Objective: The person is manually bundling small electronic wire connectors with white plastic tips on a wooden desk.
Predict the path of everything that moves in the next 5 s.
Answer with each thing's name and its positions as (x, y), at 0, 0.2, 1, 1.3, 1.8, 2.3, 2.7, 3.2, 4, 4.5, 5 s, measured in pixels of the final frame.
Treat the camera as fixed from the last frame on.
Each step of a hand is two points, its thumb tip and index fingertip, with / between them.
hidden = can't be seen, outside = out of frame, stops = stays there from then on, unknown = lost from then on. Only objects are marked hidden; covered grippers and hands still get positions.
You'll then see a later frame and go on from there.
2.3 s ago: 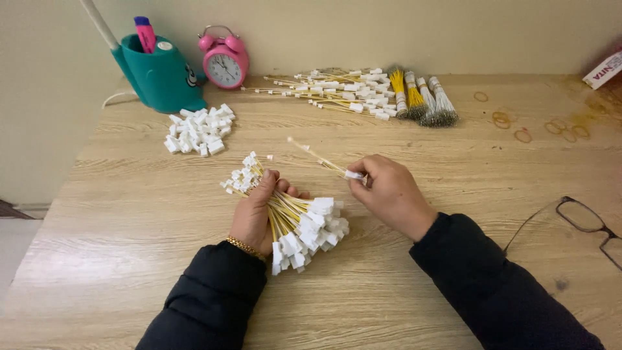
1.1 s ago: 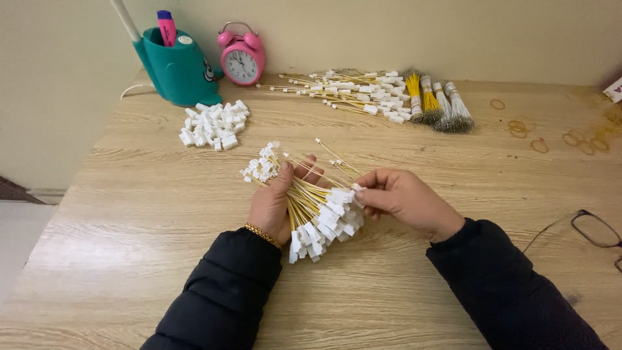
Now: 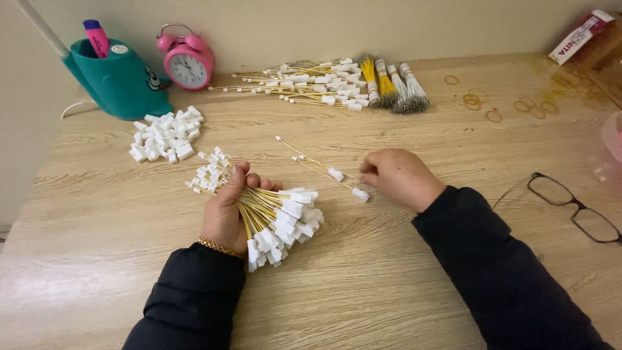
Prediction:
bundle of yellow wires with white connectors: (262, 210) (265, 210) (264, 211) (264, 211) (265, 211) (266, 211) (270, 212) (267, 212) (271, 208) (277, 200) (275, 196)
single yellow connector wire: (309, 157) (309, 157) (331, 173) (339, 147) (336, 159) (334, 156) (334, 156) (344, 156) (323, 97) hidden hidden
pair of yellow connector wires: (332, 179) (332, 179) (332, 179) (332, 179) (332, 179) (318, 163) (300, 186) hidden hidden hidden hidden
left hand: (237, 168)/(248, 164) (238, 169)/(250, 166) (241, 169)/(252, 166) (241, 169)/(252, 165) (242, 170)/(253, 166) (246, 169)/(257, 163) (256, 173)/(268, 164) (245, 169)/(258, 172) (255, 166)/(261, 170) (257, 159)/(261, 160) (252, 157)/(263, 146)
right hand: (362, 177)/(366, 176) (339, 175)/(345, 166) (370, 178)/(372, 175) (373, 163)/(377, 158) (360, 175)/(362, 164) (348, 180)/(351, 167) (322, 202)/(316, 187) (369, 174)/(373, 162) (350, 101)/(349, 96) (351, 115)/(351, 108) (323, 140)/(319, 131)

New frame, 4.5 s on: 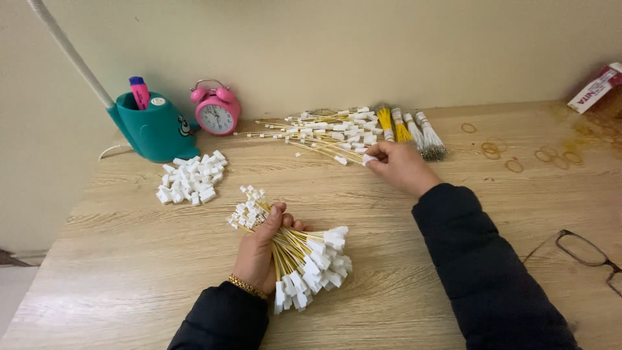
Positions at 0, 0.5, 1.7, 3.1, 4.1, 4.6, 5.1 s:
bundle of yellow wires with white connectors: (294, 250) (293, 244) (291, 244) (307, 257) (312, 284) (316, 293) (304, 281)
left hand: (277, 209)/(281, 209) (272, 206)/(283, 194) (279, 207)/(284, 207) (314, 223)/(330, 228) (316, 234)/(333, 238) (332, 256)/(346, 255) (311, 242)/(313, 204)
right hand: (368, 163)/(368, 155) (342, 191)/(338, 182) (282, 170)/(277, 169) (305, 171)/(286, 133) (302, 240)/(264, 210) (300, 247)/(272, 219) (275, 240)/(243, 210)

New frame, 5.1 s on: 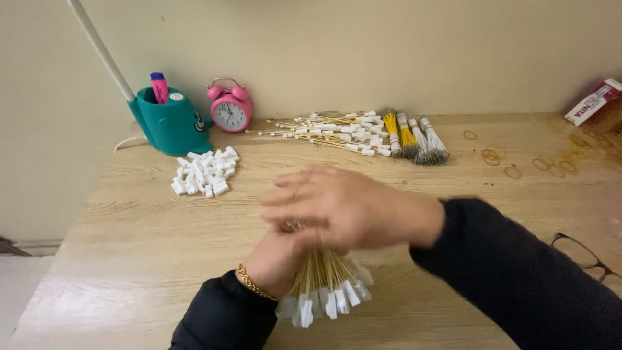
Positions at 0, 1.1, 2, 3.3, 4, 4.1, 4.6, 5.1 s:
bundle of yellow wires with white connectors: (321, 264) (244, 225) (280, 245) (298, 235) (288, 235) (286, 233) (289, 238) (291, 241)
loose pile of connector wires: (337, 133) (319, 168) (344, 192) stops
left hand: (326, 231)/(327, 196) (237, 178)/(248, 181) (258, 206)/(271, 202) (277, 199)/(285, 192) (267, 196)/(276, 191) (265, 197)/(276, 193) (262, 199)/(274, 199) (269, 201)/(279, 198)
right hand: (301, 222)/(267, 197) (325, 176)/(326, 163) (407, 186)/(405, 179) (363, 172)/(357, 162) (327, 210)/(318, 205) (326, 209)/(316, 205) (379, 172)/(376, 164) (376, 166)/(378, 167)

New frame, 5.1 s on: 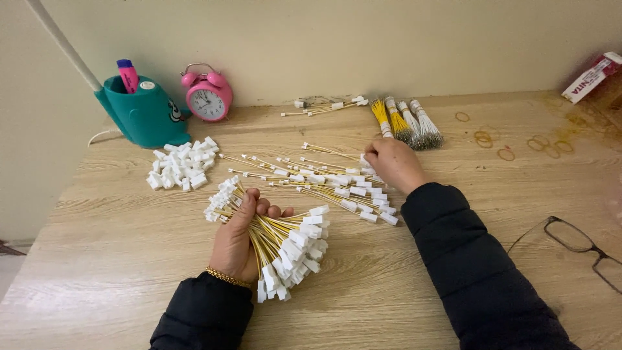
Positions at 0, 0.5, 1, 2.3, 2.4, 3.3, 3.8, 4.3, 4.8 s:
right hand: (364, 154)/(366, 155) (368, 164)/(372, 156) (326, 210)/(318, 207) (357, 169)/(356, 164) (354, 169)/(356, 164) (365, 164)/(369, 157) (324, 216)/(320, 212) (391, 175)/(387, 167) (383, 172)/(388, 169)

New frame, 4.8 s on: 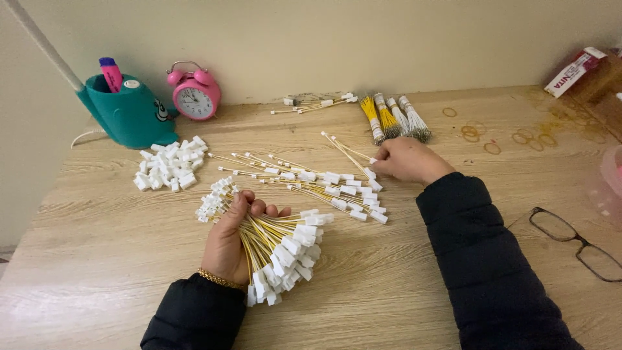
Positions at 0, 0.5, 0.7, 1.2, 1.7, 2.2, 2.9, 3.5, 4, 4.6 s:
left hand: (237, 196)/(251, 195) (238, 196)/(251, 193) (239, 196)/(253, 193) (245, 195)/(271, 182) (253, 200)/(260, 201) (245, 196)/(250, 193) (245, 195)/(251, 192) (246, 195)/(251, 192) (246, 195)/(253, 191) (244, 196)/(254, 182)
right hand: (373, 168)/(378, 165) (365, 175)/(371, 172) (371, 162)/(375, 159) (318, 211)/(325, 215) (327, 215)/(324, 213) (372, 183)/(378, 173) (316, 173)/(323, 166) (329, 175)/(331, 164) (326, 179)/(326, 169) (332, 156)/(330, 147)

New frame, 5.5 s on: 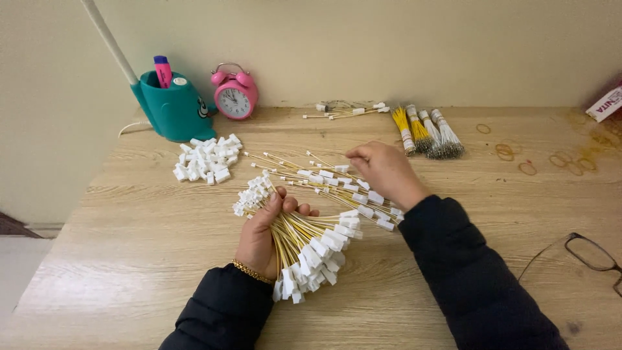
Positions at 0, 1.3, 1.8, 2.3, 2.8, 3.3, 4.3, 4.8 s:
right hand: (352, 163)/(349, 160) (359, 184)/(361, 176) (341, 190)/(338, 178) (355, 204)/(351, 193) (381, 172)/(377, 165) (380, 177)/(384, 168) (372, 164)/(367, 161) (312, 179)/(318, 174)

